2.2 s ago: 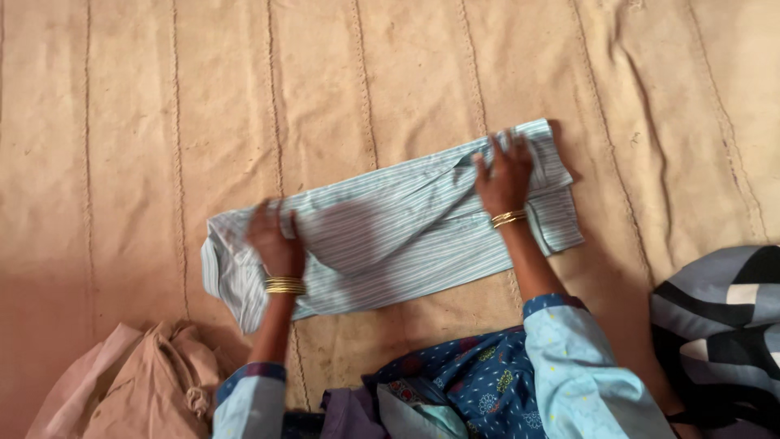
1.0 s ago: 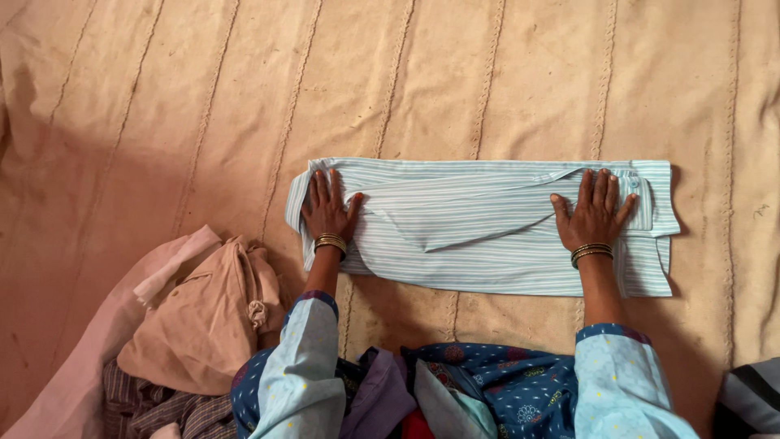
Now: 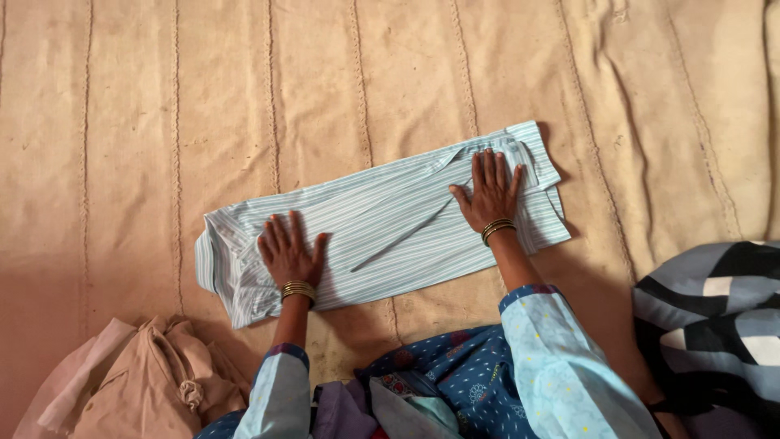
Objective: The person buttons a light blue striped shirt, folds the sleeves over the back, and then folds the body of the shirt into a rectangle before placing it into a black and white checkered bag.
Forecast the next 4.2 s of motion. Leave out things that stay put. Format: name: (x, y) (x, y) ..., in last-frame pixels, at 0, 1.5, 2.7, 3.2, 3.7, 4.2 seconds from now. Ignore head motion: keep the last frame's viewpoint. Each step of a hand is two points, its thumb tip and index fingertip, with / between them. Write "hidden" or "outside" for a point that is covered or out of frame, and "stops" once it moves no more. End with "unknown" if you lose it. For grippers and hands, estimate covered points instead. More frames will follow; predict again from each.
light blue striped shirt: (385, 228) (375, 229) (321, 246) stops
left hand: (325, 234)/(289, 210) (476, 223)/(448, 191) (254, 221)/(265, 226) (272, 240)/(252, 225) (280, 260)/(244, 235) (262, 224)/(254, 229)
right hand: (450, 187)/(475, 153) (507, 186)/(528, 185) (327, 274)/(347, 241) (304, 285)/(303, 265) (384, 258)/(398, 243) (337, 294)/(338, 266)

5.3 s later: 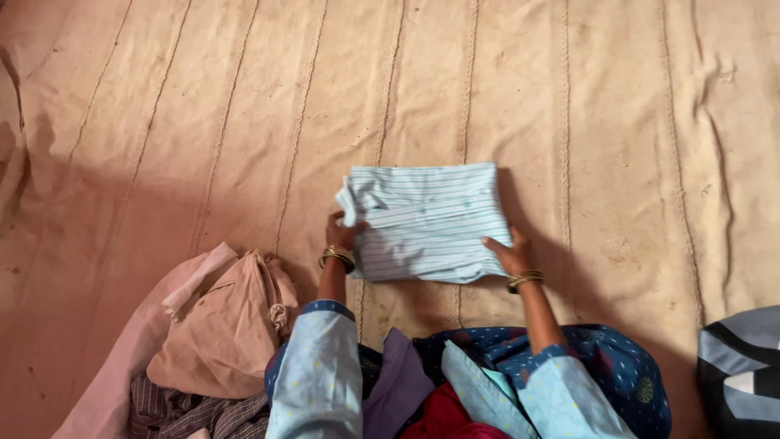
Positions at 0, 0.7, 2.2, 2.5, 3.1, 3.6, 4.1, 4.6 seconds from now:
light blue striped shirt: (424, 222) (508, 236) (494, 251) (499, 250) (493, 233) (479, 229) (449, 231) (444, 235)
left hand: (368, 220)/(346, 210) (460, 223)/(457, 212) (465, 274)/(425, 245) (445, 251)/(425, 236) (480, 217)/(454, 186) (494, 225)/(468, 192) (434, 173)/(461, 189) (425, 205)/(428, 207)
right hand: (485, 237)/(495, 230) (520, 273)/(529, 257) (574, 287)/(583, 288) (572, 290)/(584, 294) (505, 223)/(532, 194) (561, 221)/(579, 225) (451, 233)/(472, 209) (446, 259)/(481, 233)

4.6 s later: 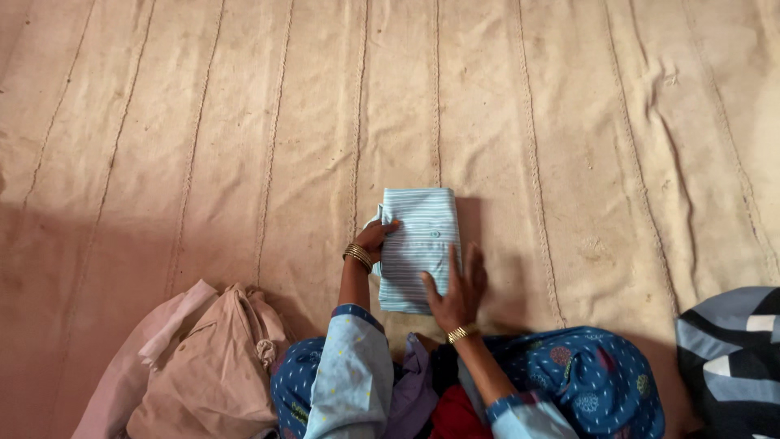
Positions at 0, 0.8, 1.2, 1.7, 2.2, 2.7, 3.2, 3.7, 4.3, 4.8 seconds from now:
light blue striped shirt: (418, 250) (405, 253) (398, 256) (419, 244) (452, 265) (457, 262) (452, 259) (447, 257) stops
left hand: (397, 223)/(400, 224) (417, 212)/(413, 188) (406, 208)/(396, 187) (394, 220)/(387, 209) (394, 249)/(404, 244) (451, 262)/(435, 233) (416, 257)/(401, 241) (394, 253)/(389, 259) (383, 221)/(384, 228) (428, 248)/(412, 222)
right hand: (422, 274)/(454, 246) (400, 261)/(418, 229) (398, 263)/(427, 228) (450, 250)/(452, 246) (482, 316)/(473, 300) (457, 272)/(471, 241) (457, 269)/(477, 240) (462, 268)/(474, 244) (459, 265)/(473, 242) (437, 273)/(456, 238)

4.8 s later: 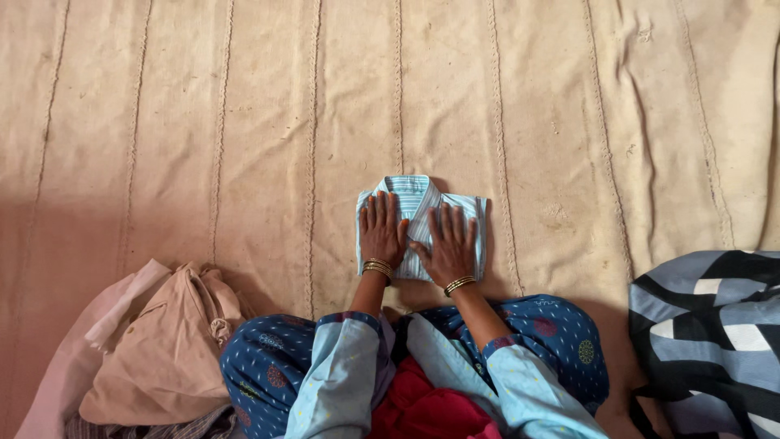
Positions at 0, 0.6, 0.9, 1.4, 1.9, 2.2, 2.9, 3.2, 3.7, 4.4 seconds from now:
light blue striped shirt: (422, 233) (425, 238) (421, 236) (424, 229) (425, 234) (488, 240) outside outside (779, 359) (750, 363)
left hand: (405, 219)/(389, 193) (424, 221)/(413, 193) (400, 214)/(382, 191) (386, 220)/(370, 223) (393, 226)/(388, 224) (458, 235)/(461, 226) outside outside (766, 318)/(764, 287) (732, 331)/(735, 289)
right hand: (413, 243)/(433, 209) (427, 230)/(446, 199) (444, 223)/(468, 198) (461, 235)/(482, 237) (463, 240)/(465, 244) (519, 244)/(522, 254) outside outside outside (779, 384)/outside

